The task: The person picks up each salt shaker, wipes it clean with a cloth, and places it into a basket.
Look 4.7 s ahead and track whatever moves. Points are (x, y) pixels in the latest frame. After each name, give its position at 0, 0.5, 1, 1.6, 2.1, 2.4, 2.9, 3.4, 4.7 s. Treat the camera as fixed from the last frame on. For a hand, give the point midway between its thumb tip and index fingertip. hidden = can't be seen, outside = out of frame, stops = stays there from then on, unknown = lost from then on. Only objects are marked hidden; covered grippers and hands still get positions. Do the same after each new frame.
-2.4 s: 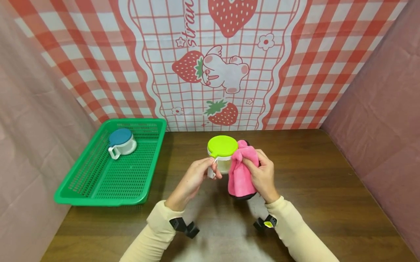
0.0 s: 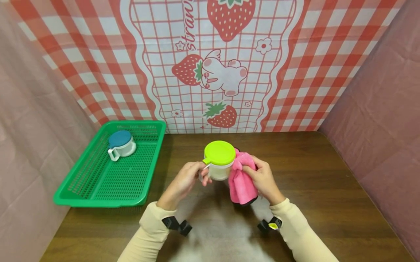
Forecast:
salt shaker with lime green lid: (219, 160) (219, 163) (221, 163) (222, 165) (219, 163) (218, 162) (217, 160) (216, 161) (222, 173)
left hand: (208, 171) (203, 171) (205, 171) (211, 176) (205, 176) (204, 176) (205, 175) (204, 173) (205, 181)

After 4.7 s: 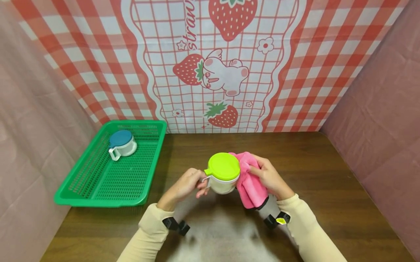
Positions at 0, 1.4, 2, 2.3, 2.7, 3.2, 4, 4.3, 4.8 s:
salt shaker with lime green lid: (223, 173) (223, 170) (227, 178) (228, 181) (229, 182) (227, 178) (228, 181) (229, 182) (230, 185)
pink cloth: (251, 180) (253, 179) (256, 180) (256, 176) (256, 177) (262, 182) stops

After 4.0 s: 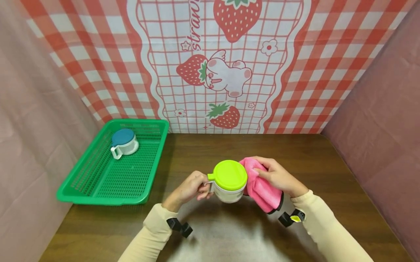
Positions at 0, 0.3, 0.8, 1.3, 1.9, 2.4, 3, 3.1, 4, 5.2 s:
salt shaker with lime green lid: (230, 181) (230, 183) (231, 186) (234, 200) (239, 208) (238, 206) (235, 200) (235, 200) (236, 202) (232, 195)
pink cloth: (262, 185) (265, 182) (263, 183) (257, 184) (243, 180) (240, 182) (240, 177) (240, 176) (231, 179) (246, 172)
left hand: (208, 185) (208, 185) (209, 187) (211, 192) (216, 196) (215, 195) (211, 191) (211, 191) (212, 192) (209, 187)
right hand: (251, 166) (254, 164) (249, 166) (242, 175) (230, 179) (223, 184) (226, 178) (227, 176) (221, 185) (238, 161)

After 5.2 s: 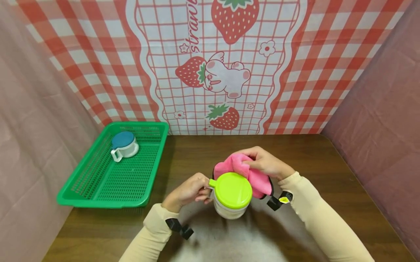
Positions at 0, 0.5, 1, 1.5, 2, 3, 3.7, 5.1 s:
salt shaker with lime green lid: (232, 196) (230, 189) (228, 183) (226, 177) (223, 172) (224, 163) (220, 158) (222, 167)
pink cloth: (245, 172) (251, 172) (253, 173) (255, 177) (254, 178) (250, 179) (243, 183) (256, 163)
left hand: (209, 188) (207, 184) (205, 181) (204, 177) (204, 174) (208, 172) (208, 169) (205, 176)
right hand: (238, 162) (244, 158) (248, 157) (251, 158) (252, 158) (249, 161) (244, 163) (252, 152)

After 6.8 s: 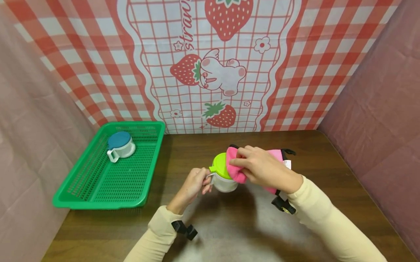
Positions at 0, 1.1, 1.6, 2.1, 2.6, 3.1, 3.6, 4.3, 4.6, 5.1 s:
salt shaker with lime green lid: (225, 172) (229, 177) (232, 179) (234, 178) (231, 176) (228, 175) (224, 173) stops
left hand: (210, 178) (217, 182) (218, 184) (218, 182) (215, 181) (211, 180) (207, 178) (208, 177) (210, 178) (212, 178)
right hand: (239, 166) (229, 162) (229, 154) (234, 150) (238, 151) (240, 154) (241, 158) (236, 165) (234, 166) (230, 168)

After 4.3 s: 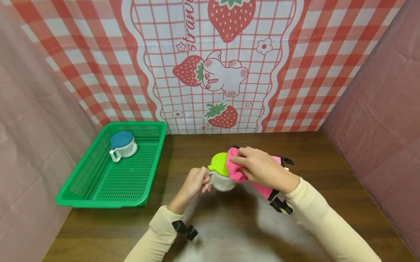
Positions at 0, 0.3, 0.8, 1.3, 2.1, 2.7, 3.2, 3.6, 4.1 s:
salt shaker with lime green lid: (223, 172) (224, 172) (224, 173) (227, 177) (234, 184) (230, 180) (227, 177) (223, 176) (219, 173)
left hand: (210, 177) (212, 178) (213, 179) (217, 182) (221, 188) (215, 185) (212, 184) (210, 183) (206, 180)

